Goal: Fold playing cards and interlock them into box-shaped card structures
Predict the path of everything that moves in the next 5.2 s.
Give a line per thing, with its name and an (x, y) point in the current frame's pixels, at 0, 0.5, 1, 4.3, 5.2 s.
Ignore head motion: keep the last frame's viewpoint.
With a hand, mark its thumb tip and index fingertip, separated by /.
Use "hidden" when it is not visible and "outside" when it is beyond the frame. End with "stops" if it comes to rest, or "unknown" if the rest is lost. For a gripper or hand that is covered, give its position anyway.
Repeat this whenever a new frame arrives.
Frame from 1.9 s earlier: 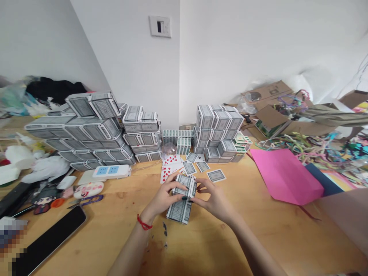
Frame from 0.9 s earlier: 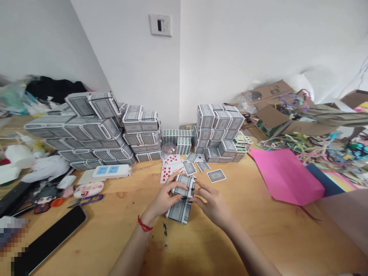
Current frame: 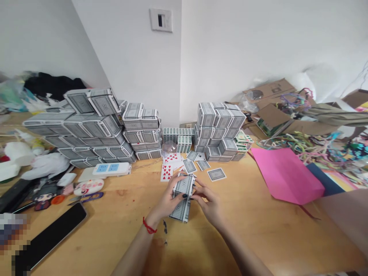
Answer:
L-shaped gray playing-card box structure: (182, 198) (183, 193) (187, 187) stops
left hand: (184, 194)/(185, 178) (166, 180)/(166, 171) (175, 184)/(168, 169) (180, 198)/(173, 180) (186, 206)/(179, 185)
right hand: (194, 198)/(192, 195) (206, 186)/(202, 179) (194, 195)/(198, 178) (191, 193)/(200, 175) (191, 192)/(199, 176)

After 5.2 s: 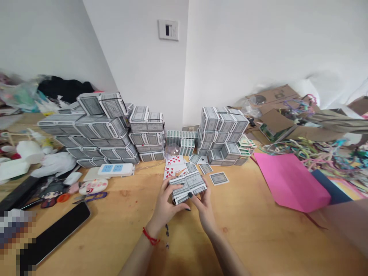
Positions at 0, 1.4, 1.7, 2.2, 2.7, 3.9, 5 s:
left hand: (188, 208)/(182, 187) (181, 205)/(182, 191) (182, 205)/(182, 191) (179, 202)/(182, 189) (181, 203)/(175, 183) (181, 204)/(179, 186) (181, 202)/(183, 190)

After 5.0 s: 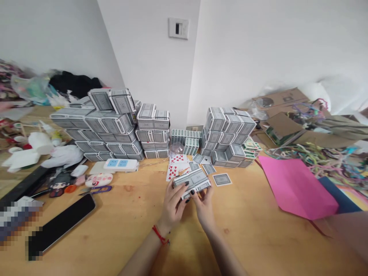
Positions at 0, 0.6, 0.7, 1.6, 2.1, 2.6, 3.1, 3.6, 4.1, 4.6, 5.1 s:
L-shaped gray playing-card box structure: (192, 184) (192, 184) (191, 184) (195, 186) (191, 187) (194, 188) (191, 186) (191, 186) (194, 189) (194, 192) (194, 194)
left hand: (184, 200)/(187, 188) (183, 199)/(189, 196) (181, 197)/(187, 194) (190, 197)/(190, 177) (192, 197)/(191, 175) (195, 193)/(195, 174) (187, 199)/(179, 182) (186, 191)/(179, 175) (188, 190)/(185, 175) (186, 185)/(185, 173) (182, 185)/(182, 173)
right hand: (194, 191)/(204, 180) (207, 188)/(205, 177) (206, 189)/(201, 181) (197, 195)/(197, 180) (198, 199)/(199, 180) (194, 200)/(200, 184) (191, 203)/(195, 189) (199, 198)/(199, 195) (202, 184)/(207, 173) (203, 186)/(206, 176) (205, 187)/(208, 175)

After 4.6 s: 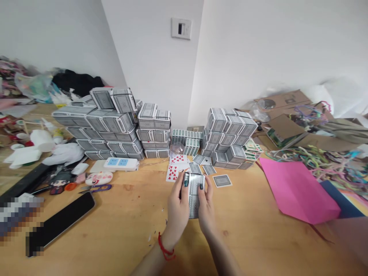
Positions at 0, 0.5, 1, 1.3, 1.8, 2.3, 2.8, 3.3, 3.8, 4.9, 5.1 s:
L-shaped gray playing-card box structure: (194, 193) (194, 195) (194, 194) (195, 193) (196, 193) (196, 193) (192, 202) (192, 202) (196, 192) stops
left hand: (186, 186)/(185, 174) (181, 186)/(182, 174) (181, 185)/(183, 174) (185, 187)/(184, 174) (189, 198)/(186, 178) (191, 199)/(190, 179) (184, 190)/(186, 184) (184, 188)/(190, 183) (185, 199)/(189, 182) (196, 211)/(192, 193) (195, 210)/(193, 194)
right hand: (203, 188)/(206, 177) (204, 188)/(208, 176) (204, 188)/(207, 177) (205, 187)/(209, 176) (206, 185)/(210, 174) (205, 186)/(208, 175) (205, 191)/(202, 182) (203, 189)/(199, 181) (208, 177)/(205, 174) (209, 178)/(206, 178) (209, 178)/(206, 178)

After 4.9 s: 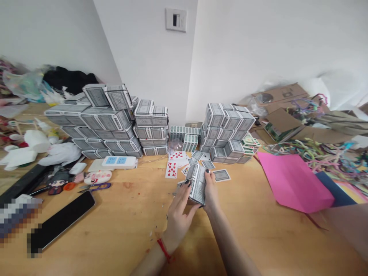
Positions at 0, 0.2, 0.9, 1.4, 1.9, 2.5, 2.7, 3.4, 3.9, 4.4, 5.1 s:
L-shaped gray playing-card box structure: (195, 185) (195, 185) (196, 189) (192, 184) (187, 193) (187, 192) (187, 193) (187, 194) (187, 199) (193, 178) (185, 171)
left hand: (195, 206)/(191, 188) (195, 205)/(192, 189) (195, 207)/(202, 194) (183, 193)/(167, 173) (178, 191)/(169, 172) (183, 202)/(178, 179) (182, 205)/(181, 182) (182, 206)/(183, 183) (185, 207)/(191, 192) (178, 183)/(174, 167) (174, 164)/(174, 162)

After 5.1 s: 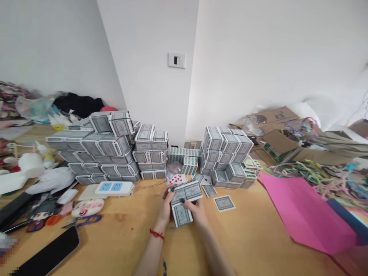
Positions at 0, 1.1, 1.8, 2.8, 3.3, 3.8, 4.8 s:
L-shaped gray playing-card box structure: (186, 200) (191, 193) (190, 190) (190, 192) (184, 191) (180, 191) (178, 193)
left hand: (175, 192)/(175, 188) (177, 189)/(179, 181) (182, 196)/(178, 185) (172, 190)/(177, 184) (169, 189)/(172, 187) (165, 189)/(160, 183) unknown
right hand: (184, 202)/(185, 191) (194, 195)/(192, 188) (204, 193)/(202, 188) (207, 191)/(206, 187) (199, 192)/(197, 191) (188, 200)/(192, 188) (192, 198)/(191, 194)

